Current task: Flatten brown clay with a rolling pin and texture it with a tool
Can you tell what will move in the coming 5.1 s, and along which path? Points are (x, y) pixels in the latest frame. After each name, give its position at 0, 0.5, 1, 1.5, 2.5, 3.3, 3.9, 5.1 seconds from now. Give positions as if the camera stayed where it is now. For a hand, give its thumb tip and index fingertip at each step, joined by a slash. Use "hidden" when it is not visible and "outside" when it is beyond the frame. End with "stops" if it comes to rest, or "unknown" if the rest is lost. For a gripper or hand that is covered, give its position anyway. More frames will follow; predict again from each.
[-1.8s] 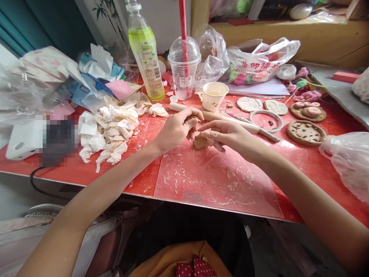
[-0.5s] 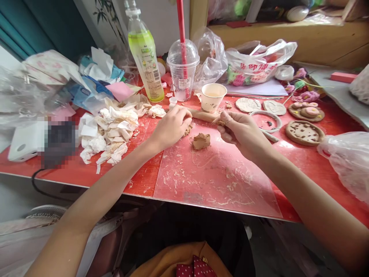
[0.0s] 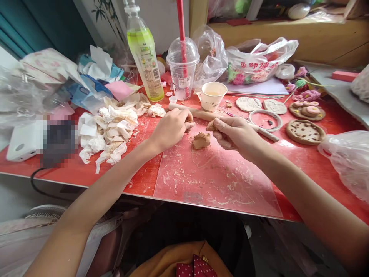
left hand: (191, 124)/(191, 123) (186, 116)/(190, 122) (193, 110)/(198, 112) (207, 120)/(203, 117) (184, 125)/(188, 128) (201, 117)/(201, 121) (208, 134)/(223, 114) (200, 145)/(213, 138)
right hand: (212, 117)/(211, 131) (211, 114)/(216, 131) (220, 104)/(198, 118) (200, 131)/(200, 142) (212, 115)/(208, 119) (206, 126)/(207, 143) (205, 126)/(204, 139) (223, 109)/(220, 117)

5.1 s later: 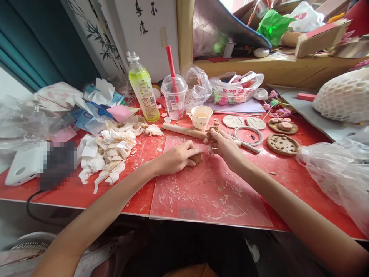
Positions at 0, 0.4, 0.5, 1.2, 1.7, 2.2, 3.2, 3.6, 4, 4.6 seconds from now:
left hand: (193, 161)/(205, 154) (194, 163)/(201, 161) (193, 159)/(200, 155) (193, 146)/(197, 138) (179, 127)/(184, 125) (222, 111)/(230, 119) (218, 89)/(212, 112) (217, 91)/(210, 107) (201, 102)/(197, 117) (193, 168)/(195, 153)
right hand: (210, 129)/(209, 135) (208, 131)/(209, 142) (208, 131)/(209, 141) (208, 131)/(203, 139) (193, 158)/(182, 145) (238, 113)/(227, 109) (240, 114)/(247, 125) (231, 118)/(239, 130) (222, 123)/(231, 134) (198, 144)/(196, 139)

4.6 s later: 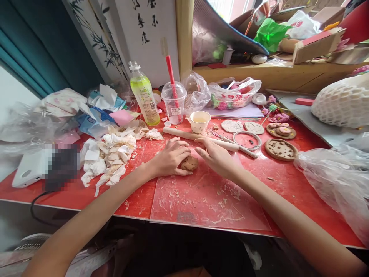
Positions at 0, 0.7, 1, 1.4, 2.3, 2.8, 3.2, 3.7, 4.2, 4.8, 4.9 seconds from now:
lump of brown clay: (189, 163) (189, 157) (193, 159) (196, 157) (181, 140) (181, 142) (181, 143) (181, 143) (183, 144) (179, 144) (179, 145)
left hand: (191, 172)/(193, 157) (193, 169)/(193, 153) (196, 168)/(204, 151) (200, 161)/(201, 150) (178, 131)/(184, 131) (179, 133)/(186, 132) (179, 132)/(187, 132) (179, 132)/(188, 132) (181, 134)/(190, 133) (176, 131)/(186, 132) (176, 131)/(186, 132)
right hand: (195, 149)/(194, 144) (208, 137)/(205, 149) (210, 136)/(206, 148) (209, 138)/(203, 145) (196, 158)/(195, 150) (197, 169)/(191, 158) (194, 160)/(188, 155) (193, 162)/(190, 165) (192, 161)/(198, 172) (190, 159)/(201, 158) (186, 163)/(201, 164)

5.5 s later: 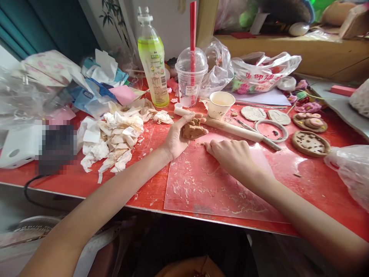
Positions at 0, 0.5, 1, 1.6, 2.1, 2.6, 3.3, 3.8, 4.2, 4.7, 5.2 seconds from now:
lump of brown clay: (193, 130) (196, 131) (196, 131) (197, 131) (197, 133) (197, 132) (207, 129) (204, 131) (199, 133) (194, 130) (193, 126)
left hand: (194, 114)/(203, 116) (196, 114)/(205, 116) (197, 115)/(206, 117) (199, 115)/(208, 118) (201, 116)/(210, 118) (201, 116)/(210, 118) (220, 137)/(215, 118) (215, 131)/(213, 126) (206, 119)/(206, 120) (205, 122)/(203, 117) (197, 106)/(199, 113)
right hand: (213, 147)/(218, 155) (209, 144)/(221, 151) (217, 142)/(220, 153) (219, 143)/(221, 150) (212, 145)/(217, 150) (211, 147)/(223, 152) (222, 143)/(213, 139) (225, 127)/(213, 147) (228, 123)/(219, 144) (222, 131)/(215, 138) (212, 148)/(224, 154)

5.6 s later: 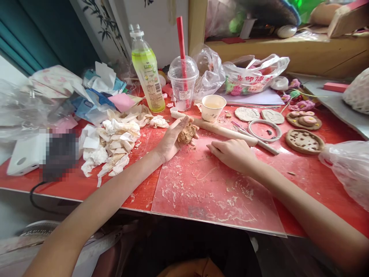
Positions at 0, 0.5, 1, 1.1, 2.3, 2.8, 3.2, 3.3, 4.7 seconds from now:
lump of brown clay: (187, 134) (187, 133) (187, 134) (188, 134) (189, 136) (193, 135) (191, 137) (190, 137) (192, 141)
left hand: (189, 114)/(193, 121) (186, 114)/(195, 121) (187, 115)/(196, 122) (187, 115)/(196, 122) (189, 117)/(198, 124) (205, 136)/(202, 125) (200, 133)/(203, 124) (200, 135)/(202, 125) (195, 120)/(204, 122)
right hand: (211, 144)/(216, 154) (201, 150)/(212, 154) unknown

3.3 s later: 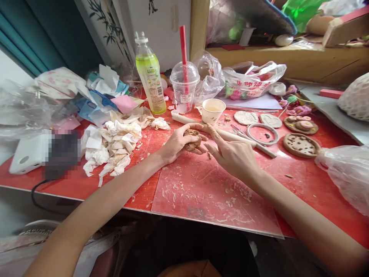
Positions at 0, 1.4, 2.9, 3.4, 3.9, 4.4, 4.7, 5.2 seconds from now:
lump of brown clay: (192, 139) (194, 143) (196, 141) (198, 145) (197, 146) (196, 145) (196, 145) (195, 139)
left hand: (201, 137)/(203, 128) (197, 123)/(206, 125) (197, 129)/(204, 127) (197, 127)/(209, 131) (200, 131)/(208, 131) (197, 124)/(207, 130) (203, 135)/(207, 129) (203, 135)/(204, 129)
right hand: (209, 144)/(211, 125) (196, 166)/(190, 157) (204, 159)/(196, 143) (203, 159)/(197, 142) (205, 163)/(198, 153) (204, 160)/(196, 143) (209, 155)/(200, 140) (225, 127)/(215, 119)

